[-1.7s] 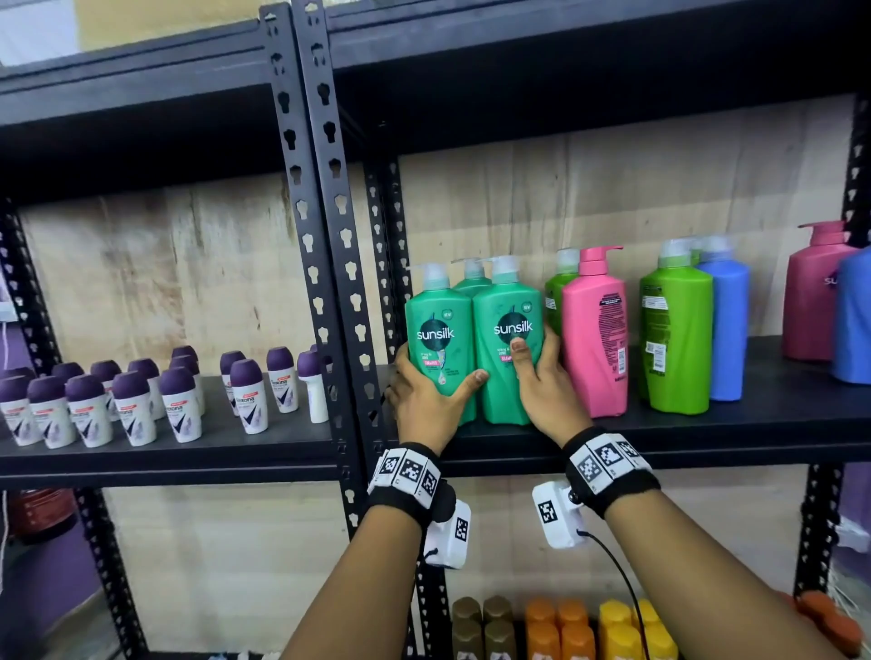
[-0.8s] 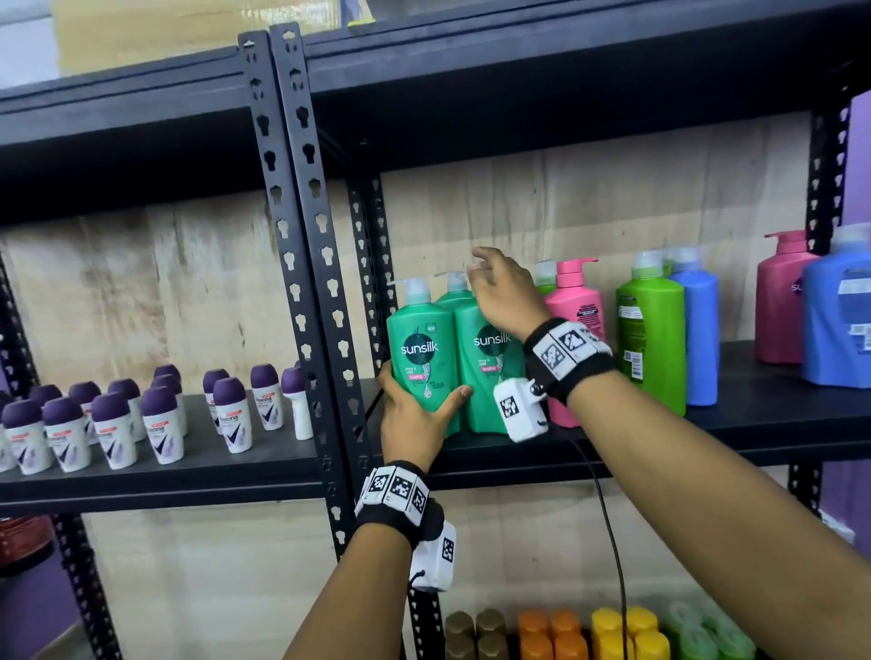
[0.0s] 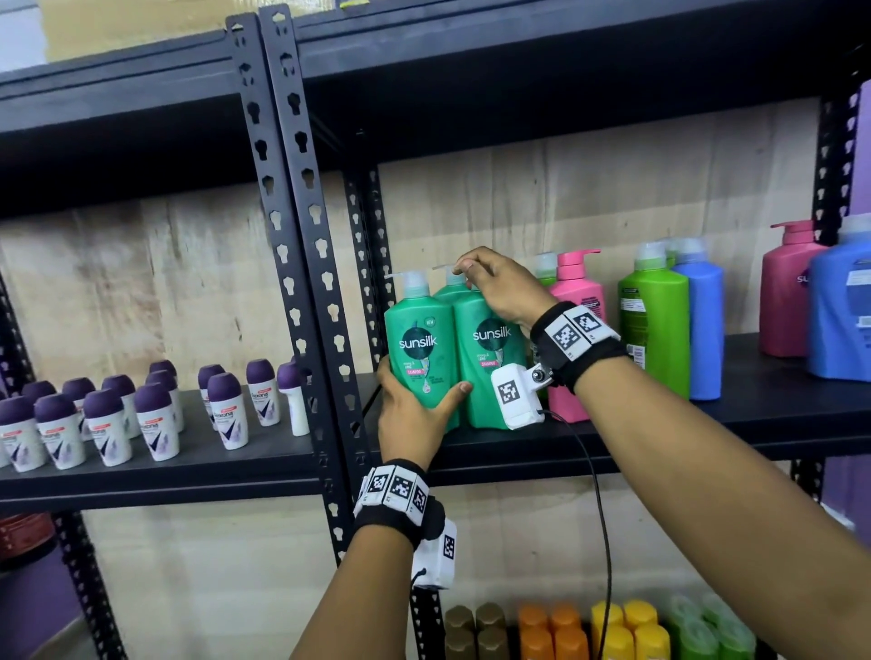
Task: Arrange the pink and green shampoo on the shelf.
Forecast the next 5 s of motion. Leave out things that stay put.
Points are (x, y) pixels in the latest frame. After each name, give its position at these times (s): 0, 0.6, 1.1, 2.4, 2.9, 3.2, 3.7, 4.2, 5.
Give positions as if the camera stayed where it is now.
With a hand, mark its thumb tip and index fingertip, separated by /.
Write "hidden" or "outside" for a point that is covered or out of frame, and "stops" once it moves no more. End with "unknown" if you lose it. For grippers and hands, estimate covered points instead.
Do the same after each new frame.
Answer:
teal shampoo pump bottle: (422, 358) (410, 356) (405, 356) (415, 359) (454, 354) (459, 353) stops
teal shampoo pump bottle: (490, 355) (477, 352) (460, 341) (466, 342) hidden hidden hidden hidden hidden
pink shampoo pump bottle: (577, 302) (577, 302) (577, 302) (577, 302) (577, 302) (577, 302) (577, 302) (577, 302) (649, 357)
left hand: (466, 384)/(391, 359) (451, 384)/(381, 358) (446, 384)/(376, 358) (454, 388)/(382, 358) (475, 404)/(431, 392) (466, 413)/(431, 385) (465, 410)/(439, 388) (451, 401)/(442, 417) (586, 321)/(541, 279)
right hand: (464, 262)/(455, 270) (454, 343)/(514, 288) (440, 335)/(484, 307) (450, 336)/(495, 314) (457, 385)/(477, 353) (469, 384)/(479, 351) (478, 382)/(489, 358) (497, 400)/(503, 382) (646, 308)/(691, 261)

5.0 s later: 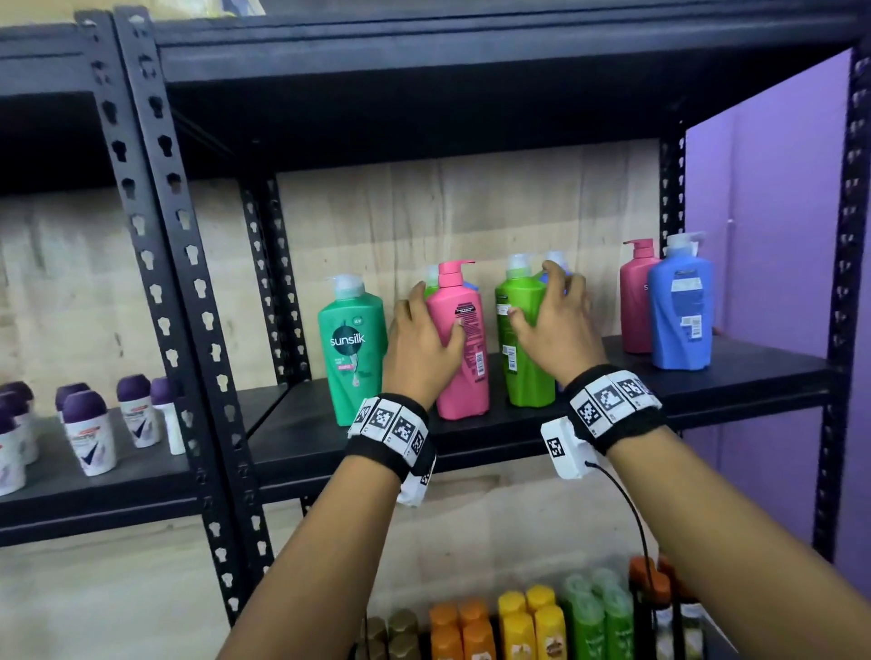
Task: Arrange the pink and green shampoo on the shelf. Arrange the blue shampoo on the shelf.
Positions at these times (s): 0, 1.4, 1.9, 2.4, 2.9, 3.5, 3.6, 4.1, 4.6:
pink shampoo pump bottle: (460, 348) (555, 337) (645, 333) (653, 323) (636, 317) stops
lime green shampoo pump bottle: (525, 339) (641, 327) (755, 320) (775, 308) (740, 302) stops
blue shampoo pump bottle: (555, 274) (555, 274) (555, 274) (555, 274) (555, 274) (555, 274) (579, 325) (563, 327) (574, 329)
left hand: (460, 324)/(422, 287) (587, 326)/(530, 300) (674, 319)/(618, 300) (678, 308)/(628, 296) (661, 307)/(610, 298) (623, 292)/(613, 297) (610, 288)/(596, 288) (590, 302)/(545, 276) (606, 301)/(557, 274)
right hand: (512, 312)/(547, 271) (642, 291)/(674, 266) (752, 287)/(790, 251) (769, 276)/(796, 244) (729, 277)/(757, 254) (730, 269)/(737, 255) (714, 267)/(717, 251) (676, 289)/(690, 258) (685, 290)/(703, 258)

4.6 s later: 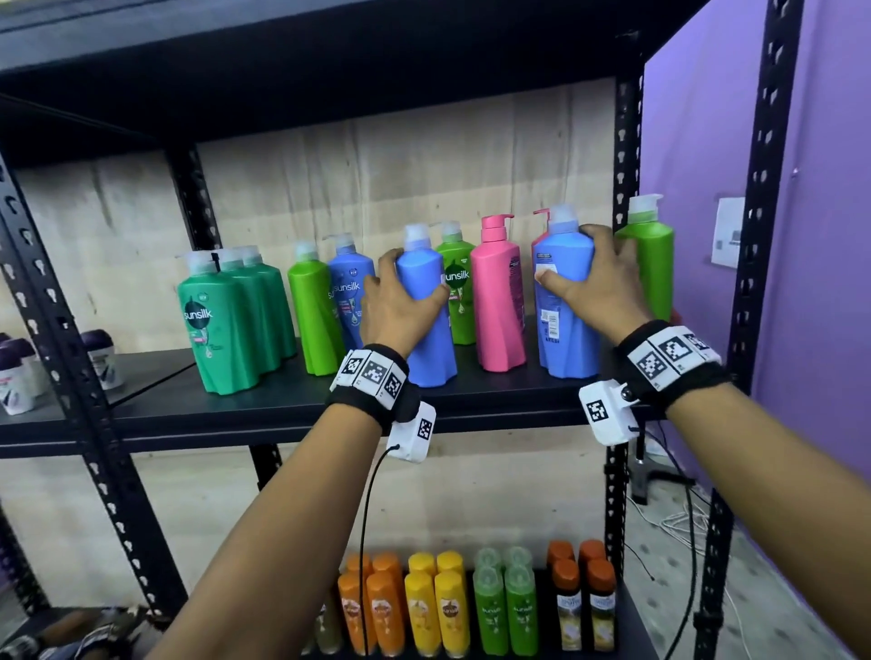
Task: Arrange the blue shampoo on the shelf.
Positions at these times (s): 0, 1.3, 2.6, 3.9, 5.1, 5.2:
blue shampoo pump bottle: (426, 313) (382, 317) (271, 332) (262, 331) stops
blue shampoo pump bottle: (566, 301) (505, 305) (342, 321) (276, 318) (185, 314) (185, 314)
left hand: (443, 285)/(401, 254) (403, 288)/(354, 249) (288, 306)/(240, 275) (281, 307)/(228, 274) stops
right hand: (541, 275)/(579, 236) (493, 254)/(537, 220) (351, 291)/(385, 259) (340, 262)/(356, 271) (289, 284)/(330, 263) (296, 287)/(333, 260)

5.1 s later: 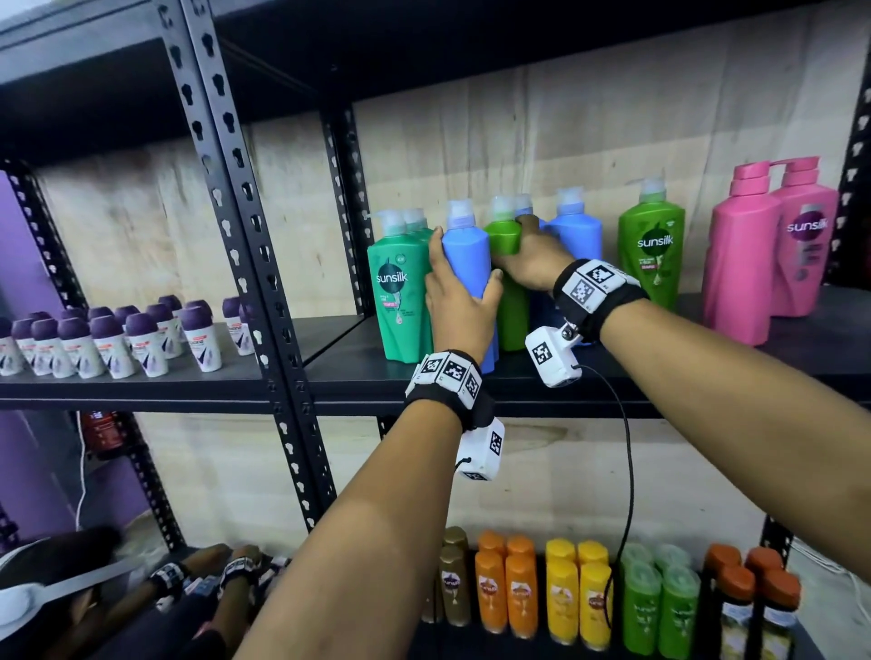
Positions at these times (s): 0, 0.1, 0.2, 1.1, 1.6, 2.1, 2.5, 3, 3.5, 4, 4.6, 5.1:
blue shampoo pump bottle: (470, 294) (470, 295) (469, 293) (491, 289) (492, 290) (490, 288) (490, 287) (489, 288) (489, 290) stops
blue shampoo pump bottle: (576, 245) (576, 245) (576, 245) (576, 245) (576, 245) (576, 245) (573, 271) (560, 273) (548, 274) (552, 277) stops
lime green shampoo pump bottle: (509, 282) (511, 283) (517, 280) (667, 265) (678, 274) (677, 269) (651, 240) stops
left hand: (498, 274)/(439, 236) (498, 274)/(439, 236) (498, 274)/(439, 237) (521, 268)/(463, 231) (524, 269)/(465, 233) (520, 297)/(470, 269) (519, 295)/(468, 266) (515, 287)/(469, 271) (505, 279)/(467, 283) (519, 289)/(462, 282) (521, 289)/(448, 267) (528, 295)/(450, 267)
right hand: (483, 247)/(516, 225) (493, 250)/(524, 221) (500, 249)/(535, 215) (646, 234)/(687, 189) (641, 254)/(683, 204) (637, 256)/(651, 231) (570, 276)/(600, 237) (553, 276)/(576, 269) (552, 264)/(578, 265) (588, 250)/(577, 260) (547, 272)/(564, 280) (551, 283)/(575, 271)

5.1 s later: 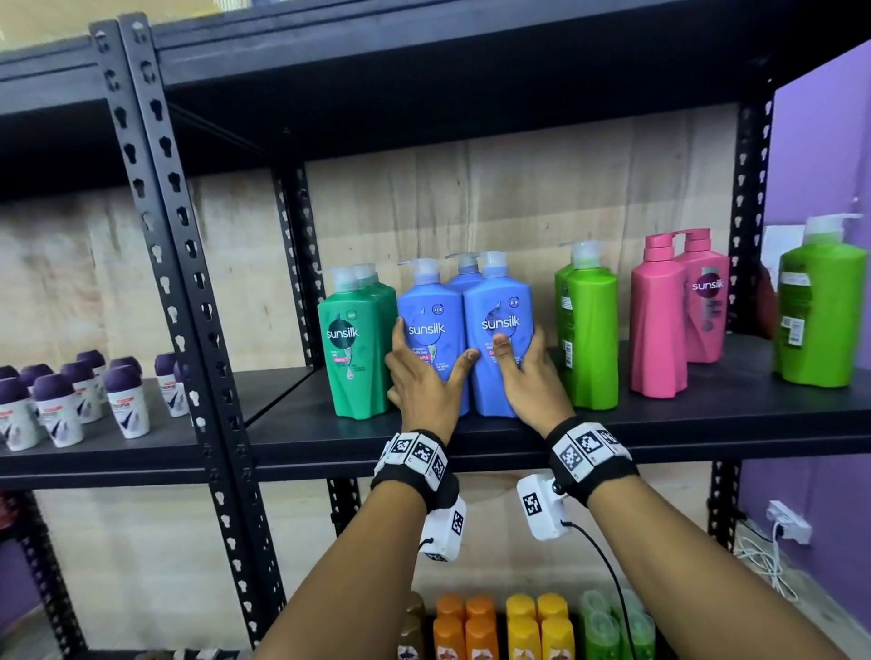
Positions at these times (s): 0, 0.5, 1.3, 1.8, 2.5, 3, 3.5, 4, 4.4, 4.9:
blue shampoo pump bottle: (499, 343) (500, 345) (500, 345) (500, 345) (499, 344) (500, 344) (497, 343) (476, 332) stops
left hand: (476, 350)/(401, 323) (477, 349)/(401, 322) (494, 357)/(403, 321) (492, 358)/(401, 321) (492, 358)/(401, 321) (483, 353)/(401, 321) (464, 347)/(400, 323) stops
right hand: (497, 338)/(518, 326) (512, 330)/(528, 320) (479, 253)/(488, 258) (486, 251)/(483, 258) (494, 253)/(478, 255) (492, 253)/(489, 237) (483, 335)/(524, 272) (447, 328)/(469, 304) (448, 326)/(457, 310) (451, 326)/(465, 307)

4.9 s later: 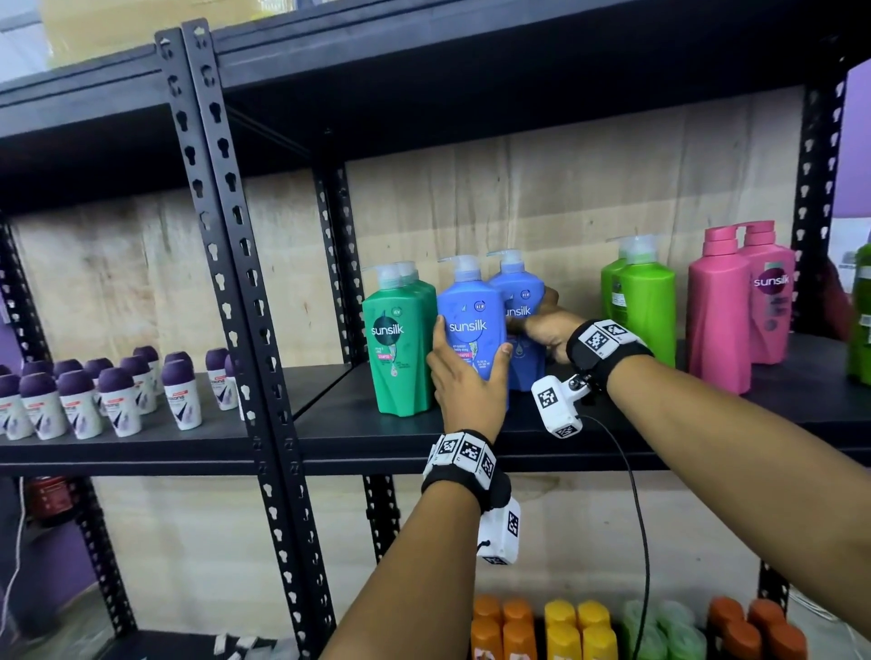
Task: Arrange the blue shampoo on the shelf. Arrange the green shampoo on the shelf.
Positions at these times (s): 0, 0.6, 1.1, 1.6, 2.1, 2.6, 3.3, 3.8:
blue shampoo pump bottle: (472, 346) (476, 345) (514, 341) (522, 338) stops
blue shampoo pump bottle: (520, 328) (522, 328) hidden hidden hidden hidden (571, 315) (571, 315)
left hand: (509, 345)/(442, 320) (478, 348)/(442, 316) (508, 362)/(499, 338) (517, 360)/(509, 342) (516, 360)/(509, 338) (502, 371)/(498, 374) (668, 320)/(647, 348) (760, 282)/(711, 256)
right hand: (494, 323)/(507, 305) (510, 308)/(548, 279) (527, 363)/(531, 328) (535, 373)/(539, 338) (534, 374)/(544, 339) (544, 370)/(557, 342) (722, 346)/(707, 349) outside

